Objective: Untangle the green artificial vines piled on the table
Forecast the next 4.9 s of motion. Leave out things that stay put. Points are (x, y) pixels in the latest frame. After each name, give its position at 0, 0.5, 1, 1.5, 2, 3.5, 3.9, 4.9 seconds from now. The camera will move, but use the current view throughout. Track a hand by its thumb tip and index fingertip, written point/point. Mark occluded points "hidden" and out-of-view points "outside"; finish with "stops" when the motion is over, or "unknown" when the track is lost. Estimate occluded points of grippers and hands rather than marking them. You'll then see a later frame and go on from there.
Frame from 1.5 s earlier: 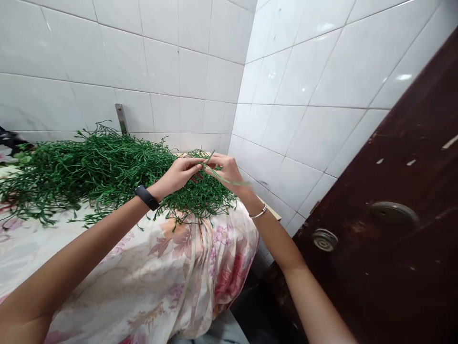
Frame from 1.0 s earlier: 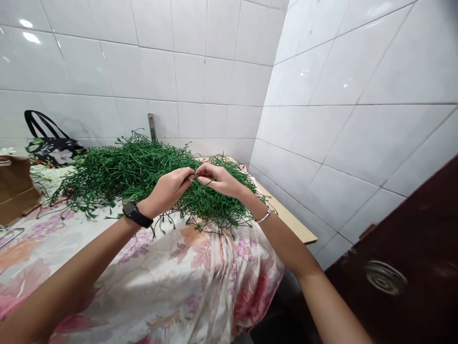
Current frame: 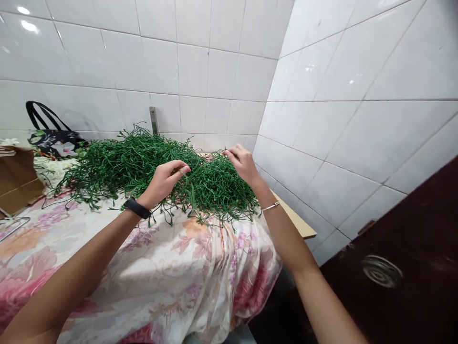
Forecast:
green artificial vine stem: (188, 189) (165, 186) (171, 204) (197, 207) (194, 205) (149, 208) (150, 215) (180, 210)
left hand: (188, 168)/(189, 172) (182, 160)/(190, 159) (193, 173)/(198, 166) (193, 175)/(194, 179) (188, 178)/(188, 178) (179, 162)/(191, 168) (185, 168)/(196, 171) (186, 179)/(188, 180)
right hand: (226, 152)/(223, 157) (195, 161)/(196, 167) (197, 170)/(196, 172) (195, 172)/(197, 171) (192, 178)/(188, 178) (177, 172)/(182, 174) (182, 180)/(188, 178) (189, 176)/(191, 180)

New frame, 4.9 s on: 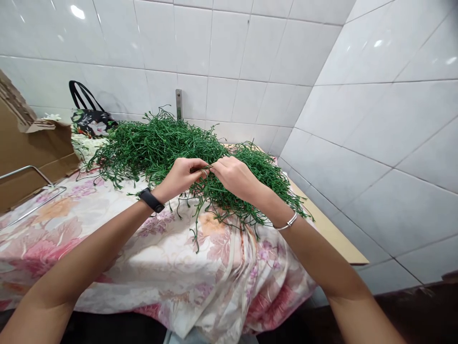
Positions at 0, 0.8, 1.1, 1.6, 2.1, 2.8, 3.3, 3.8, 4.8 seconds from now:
green artificial vine stem: (199, 205) (203, 203) (209, 186) (194, 207) (212, 189) (194, 201) (204, 197) (201, 198) (218, 180)
left hand: (209, 171)/(211, 173) (203, 166)/(202, 174) (201, 153)/(208, 158) (211, 162)/(221, 163) (208, 170)/(201, 181) (206, 166)/(197, 179) (208, 164)/(210, 164) (206, 167)/(200, 177) (205, 158)/(211, 159)
right hand: (213, 169)/(214, 173) (220, 160)/(221, 166) (245, 143)/(244, 144) (209, 168)/(210, 169) (214, 167)/(217, 173) (209, 167)/(213, 173) (212, 165)/(214, 168) (207, 169)/(213, 174) (215, 161)/(210, 162)

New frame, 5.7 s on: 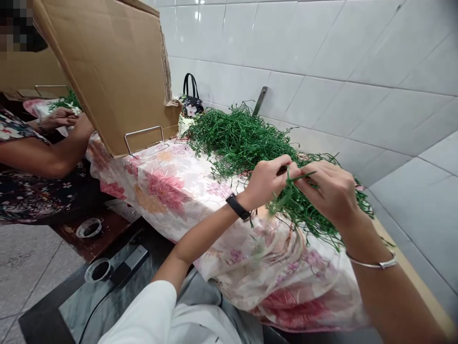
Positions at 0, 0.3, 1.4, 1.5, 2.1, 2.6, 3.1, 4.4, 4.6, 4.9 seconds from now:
green artificial vine stem: (285, 194) (323, 181) (261, 156) (258, 145) (264, 182) (280, 200) (279, 202) (276, 206) (277, 196) (275, 181)
left hand: (301, 163)/(291, 176) (314, 154)/(305, 161) (283, 135)/(279, 145) (284, 130)/(283, 142) (296, 166)/(301, 166) (288, 177)/(286, 175) (282, 173)/(285, 173) (283, 175)/(275, 180) (279, 174)/(271, 179) (284, 159)/(283, 167)
right hand: (296, 174)/(303, 184) (312, 161)/(311, 170) (361, 161)/(352, 162) (358, 159)/(353, 154) (294, 170)/(293, 173) (294, 173)/(288, 175) (291, 175)/(289, 176) (289, 176)/(289, 184) (300, 174)/(300, 183) (330, 161)/(327, 161)

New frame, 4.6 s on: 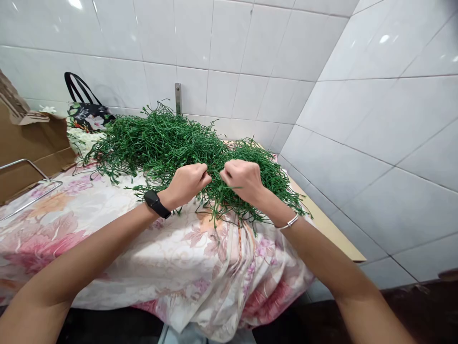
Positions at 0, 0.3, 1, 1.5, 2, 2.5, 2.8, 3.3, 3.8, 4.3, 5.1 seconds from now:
green artificial vine stem: (213, 196) (204, 183) (213, 196) (217, 196) (217, 188) (222, 191) (231, 189) (219, 195) (219, 193) (206, 180) (209, 191)
left hand: (207, 172)/(202, 180) (203, 156)/(206, 165) (213, 163)/(222, 155) (218, 171)/(219, 163) (211, 164)/(210, 164) (212, 171)/(218, 164) (214, 174)/(211, 171) (209, 175)/(209, 178) (212, 173)/(205, 178) (204, 160)/(202, 163) (214, 170)/(213, 167)
right hand: (225, 166)/(228, 174) (243, 145)/(242, 145) (215, 169)/(214, 168) (219, 167)/(219, 165) (216, 171)/(215, 171) (226, 170)/(219, 171) (216, 173)/(215, 167) (215, 179)/(214, 178) (215, 173)/(219, 179) (250, 143)/(246, 147) (221, 168)/(217, 169)

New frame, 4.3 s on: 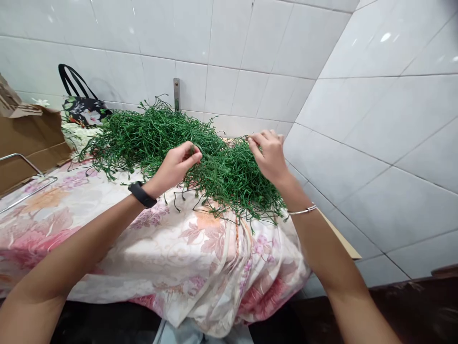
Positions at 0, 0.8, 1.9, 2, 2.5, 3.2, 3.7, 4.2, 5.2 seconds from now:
green artificial vine stem: (204, 177) (207, 188) (225, 193) (223, 189) (205, 180) (213, 182) (236, 182) (221, 183) (195, 179)
left hand: (202, 157)/(201, 160) (212, 166)/(212, 163) (212, 172)/(211, 176) (213, 172)/(211, 177) (208, 162)/(207, 162) (215, 173)/(215, 164) (212, 166)/(213, 165) (210, 175)/(203, 180) (205, 159)/(204, 158)
right hand: (250, 140)/(245, 143) (219, 165)/(216, 165) (214, 173)/(218, 177) (211, 174)/(217, 178) (245, 147)/(243, 145) (216, 169)/(214, 171) (218, 165)/(216, 167) (215, 172)/(215, 175) (252, 145)/(247, 147)

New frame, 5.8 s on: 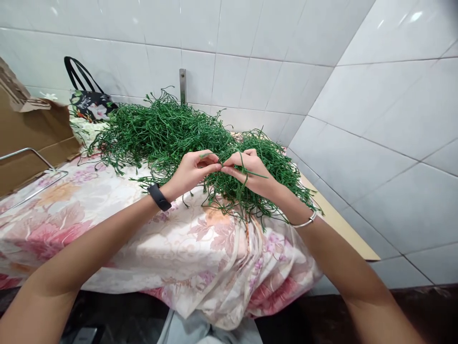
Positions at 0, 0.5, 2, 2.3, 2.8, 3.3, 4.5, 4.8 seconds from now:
green artificial vine stem: (243, 180) (238, 183) (229, 184) (235, 184) (217, 173) (224, 178) (254, 183) (251, 185)
left hand: (224, 167)/(219, 166) (223, 170)/(220, 172) (220, 153)/(233, 152) (223, 158)/(235, 158) (220, 156)/(222, 162) (224, 167)/(227, 161) (223, 172)/(224, 170) (223, 172)/(222, 171)
right hand: (224, 170)/(224, 171) (226, 171)/(224, 175) (219, 174)/(220, 177) (220, 178)/(224, 179) (234, 161)/(231, 161) (224, 169)/(225, 168) (220, 176)/(225, 171) (223, 170)/(225, 172)

